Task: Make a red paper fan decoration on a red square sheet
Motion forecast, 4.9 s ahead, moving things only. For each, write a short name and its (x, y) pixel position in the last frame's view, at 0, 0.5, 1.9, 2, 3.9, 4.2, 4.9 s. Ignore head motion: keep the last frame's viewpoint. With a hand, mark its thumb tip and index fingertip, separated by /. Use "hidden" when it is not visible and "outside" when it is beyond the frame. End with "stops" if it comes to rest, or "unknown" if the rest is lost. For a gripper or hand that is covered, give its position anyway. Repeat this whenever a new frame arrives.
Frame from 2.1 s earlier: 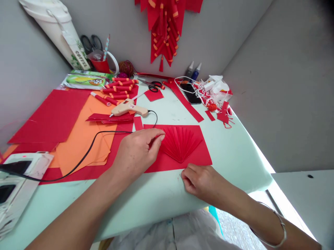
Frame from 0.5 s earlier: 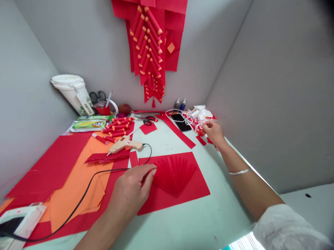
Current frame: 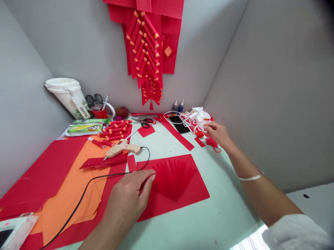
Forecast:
right hand: (204, 127)/(203, 127) outside/(222, 237) (220, 199)/(217, 203) (220, 199)/(219, 205) (209, 124)/(208, 123) (209, 123)/(208, 121) (210, 119)/(210, 117)

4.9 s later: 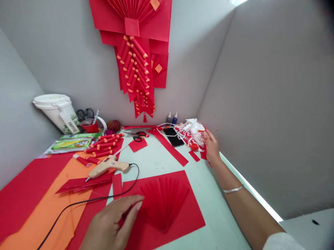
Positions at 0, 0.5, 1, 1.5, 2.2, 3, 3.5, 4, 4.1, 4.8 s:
left hand: (142, 208)/(142, 201) (127, 206)/(131, 210) (118, 208)/(122, 219) (126, 212)/(126, 221) (123, 218)/(125, 227) (125, 218)/(126, 225) (120, 203)/(123, 216) (121, 196)/(125, 200) (124, 197)/(124, 199) (125, 199)/(126, 208)
right hand: (203, 132)/(204, 130) (137, 198)/(143, 209) (124, 213)/(126, 213) (127, 212)/(133, 208) (123, 220)/(135, 215) (125, 215)/(134, 211) (139, 186)/(129, 186) (138, 191)/(130, 182) (137, 193)/(131, 183) (133, 202)/(127, 190)

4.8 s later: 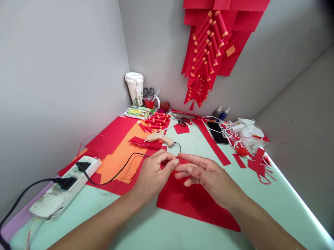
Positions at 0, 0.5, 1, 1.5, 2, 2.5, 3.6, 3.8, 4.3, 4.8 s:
left hand: (179, 160)/(178, 167) (180, 163)/(179, 165) (180, 164)/(181, 168) (181, 164)/(178, 170) (180, 159)/(182, 165) (177, 157)/(182, 163) (180, 158)/(183, 164) (175, 154)/(177, 164) (171, 148)/(173, 159) (188, 173)/(187, 175)
right hand: (187, 165)/(179, 155) (188, 162)/(182, 151) (188, 172)/(182, 153) (190, 171)/(184, 149) (192, 165)/(187, 146) (186, 163)/(182, 157) (271, 122)/(266, 132) (269, 132)/(277, 124) (204, 155)/(205, 158) (200, 154)/(203, 160)

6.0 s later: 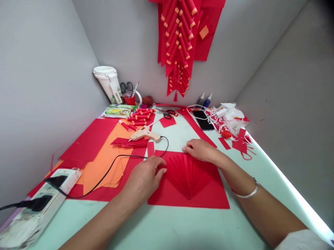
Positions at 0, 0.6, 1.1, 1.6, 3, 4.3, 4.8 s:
left hand: (164, 168)/(166, 168) (139, 156)/(143, 154) (149, 162)/(148, 168) (139, 143)/(137, 147) (93, 143)/(87, 143) (157, 197)/(151, 189) (156, 199)/(151, 191)
right hand: (184, 148)/(189, 153) (184, 149)/(190, 155) (184, 149)/(191, 154) (185, 149)/(190, 154) (187, 144)/(185, 145) (187, 149)/(191, 153) (185, 151)/(195, 156)

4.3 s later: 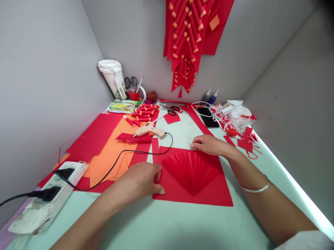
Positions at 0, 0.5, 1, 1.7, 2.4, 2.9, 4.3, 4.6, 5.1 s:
red sheet with pleated paper fan: (191, 173) (192, 175) (193, 176) (205, 180) (202, 169) (206, 157) (220, 137) (207, 141) (186, 150)
left hand: (162, 192)/(155, 184) (160, 194)/(155, 186) (160, 193)/(155, 186) (166, 172)/(157, 177) (169, 153)/(171, 160) (169, 156)/(164, 164) (163, 153)/(166, 156) (177, 176)/(178, 152) (186, 169)/(188, 160)
right hand: (192, 145)/(196, 150) (190, 148)/(199, 153) (189, 148)/(197, 154) (202, 154)/(211, 157) (201, 142)/(202, 147) (207, 133)/(206, 137) (221, 118)/(219, 119) (212, 122)/(210, 123) (200, 126)/(198, 131)

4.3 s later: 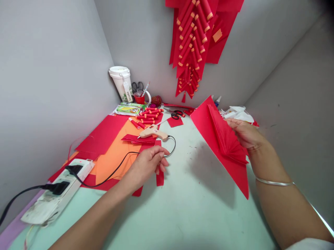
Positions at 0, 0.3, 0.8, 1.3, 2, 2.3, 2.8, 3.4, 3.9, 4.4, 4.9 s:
red sheet with pleated paper fan: (223, 141) (210, 145) (188, 152) (169, 135) (167, 131) (170, 130) (172, 132) (173, 132) (172, 131) (190, 125) (205, 177)
left hand: (167, 154)/(169, 157) (180, 176)/(181, 154) (188, 170)/(191, 162) (169, 149)/(170, 144) (168, 147)/(170, 144) (168, 151)/(171, 151) (170, 154)/(171, 152) (159, 149)/(159, 148) (157, 150)/(158, 149) (147, 144)/(149, 145) (167, 157)/(169, 160)
right hand: (224, 123)/(221, 124) (214, 127)/(213, 128) (202, 130)/(200, 134) (211, 117)/(209, 114) (195, 132)/(193, 130) (199, 129)/(196, 126) (196, 132)/(191, 129) (196, 132)/(192, 128) (195, 134)/(191, 127) (212, 127)/(209, 123) (223, 175)/(215, 169)

